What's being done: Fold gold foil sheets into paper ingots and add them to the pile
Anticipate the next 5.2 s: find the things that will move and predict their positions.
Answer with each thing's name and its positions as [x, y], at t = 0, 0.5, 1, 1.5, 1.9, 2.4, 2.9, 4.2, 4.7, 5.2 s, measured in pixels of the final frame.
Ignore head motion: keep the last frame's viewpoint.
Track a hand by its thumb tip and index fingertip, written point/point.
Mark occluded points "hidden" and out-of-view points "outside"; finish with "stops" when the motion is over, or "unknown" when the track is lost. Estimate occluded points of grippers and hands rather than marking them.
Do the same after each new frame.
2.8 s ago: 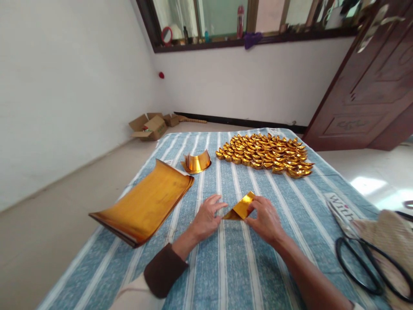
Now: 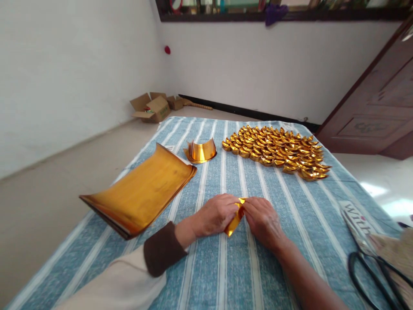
small folded gold foil sheet: [236, 216] [234, 216] [234, 210] stops
right hand: [246, 208]/[240, 210] [238, 224]/[239, 215] [238, 218]/[240, 215] [235, 218]/[238, 220] [236, 215]/[238, 219] stops

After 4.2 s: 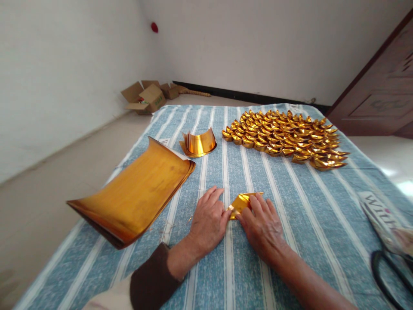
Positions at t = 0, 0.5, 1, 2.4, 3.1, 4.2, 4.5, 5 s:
left hand: [227, 209]/[225, 218] [227, 209]/[224, 217] [231, 209]/[229, 213] [226, 218]/[229, 212] [214, 220]/[231, 212] [223, 221]/[230, 212] [232, 218]/[231, 215] [233, 218]/[232, 205]
right hand: [239, 212]/[243, 214] [239, 212]/[243, 214] [240, 211]/[243, 213] [242, 212]/[243, 213] [245, 213]/[248, 217] [250, 211]/[248, 212] [254, 197]/[246, 198] [253, 199]/[251, 199]

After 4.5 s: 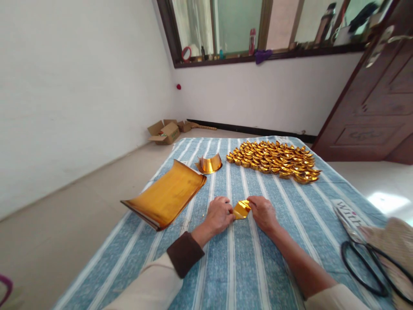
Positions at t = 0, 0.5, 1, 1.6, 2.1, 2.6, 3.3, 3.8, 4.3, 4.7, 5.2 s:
left hand: [235, 217]/[234, 216] [235, 218]/[234, 209] [232, 209]/[232, 213] [233, 218]/[231, 223] [233, 213]/[231, 218] [233, 214]/[234, 215] [233, 217]/[236, 215] [234, 218]/[235, 216] [234, 217]/[235, 217] [234, 218]/[235, 218] [234, 222]/[235, 218]
right hand: [251, 202]/[245, 203] [251, 204]/[249, 205] [248, 213]/[248, 215] [244, 217]/[245, 219] [244, 212]/[243, 211] [244, 214]/[242, 211] [244, 214]/[242, 210] [243, 214]/[242, 211] [243, 214]/[241, 212] [241, 216]/[239, 221] [235, 232]/[237, 216]

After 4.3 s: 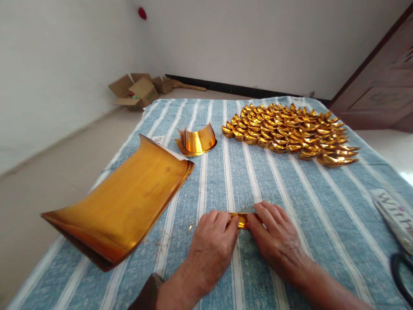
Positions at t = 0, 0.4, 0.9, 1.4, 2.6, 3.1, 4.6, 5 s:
left hand: [238, 228]/[238, 224] [238, 228]/[238, 225] [238, 232]/[238, 224] [237, 230]/[236, 228] [222, 222]/[234, 217] [238, 253]/[250, 225] [250, 261]/[247, 224] [247, 258]/[246, 223]
right hand: [253, 225]/[247, 218] [250, 229]/[245, 230] [240, 245]/[242, 223] [238, 258]/[238, 226] [239, 256]/[238, 229] [239, 253]/[237, 228] [252, 251]/[244, 229] [262, 251]/[250, 238]

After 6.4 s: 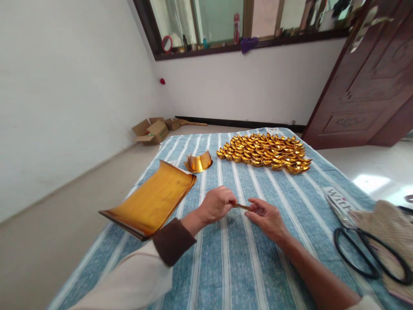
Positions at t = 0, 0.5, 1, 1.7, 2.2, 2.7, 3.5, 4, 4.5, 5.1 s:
small folded gold foil sheet: [239, 206] [233, 218] [234, 221] [233, 218] stops
left hand: [233, 206]/[234, 210] [234, 222]/[232, 227] [232, 229]/[236, 228] [235, 231]/[237, 229] [233, 227]/[237, 225] [232, 225]/[235, 224] [231, 226]/[230, 204] [231, 225]/[231, 210] [233, 224]/[232, 209] [232, 225]/[235, 208]
right hand: [246, 210]/[247, 202] [241, 229]/[243, 237] [242, 229]/[243, 233] [241, 227]/[236, 229] [238, 222]/[237, 227] stops

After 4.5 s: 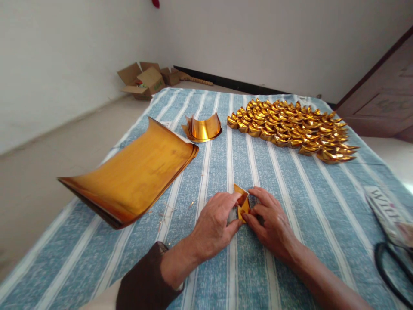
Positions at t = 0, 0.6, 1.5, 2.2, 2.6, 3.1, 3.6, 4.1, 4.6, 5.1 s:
left hand: [243, 218]/[246, 199] [242, 218]/[248, 198] [244, 223]/[248, 200] [243, 219]/[246, 207] [242, 218]/[246, 206] [236, 219]/[247, 204] [238, 213]/[247, 204] [241, 209]/[246, 205] stops

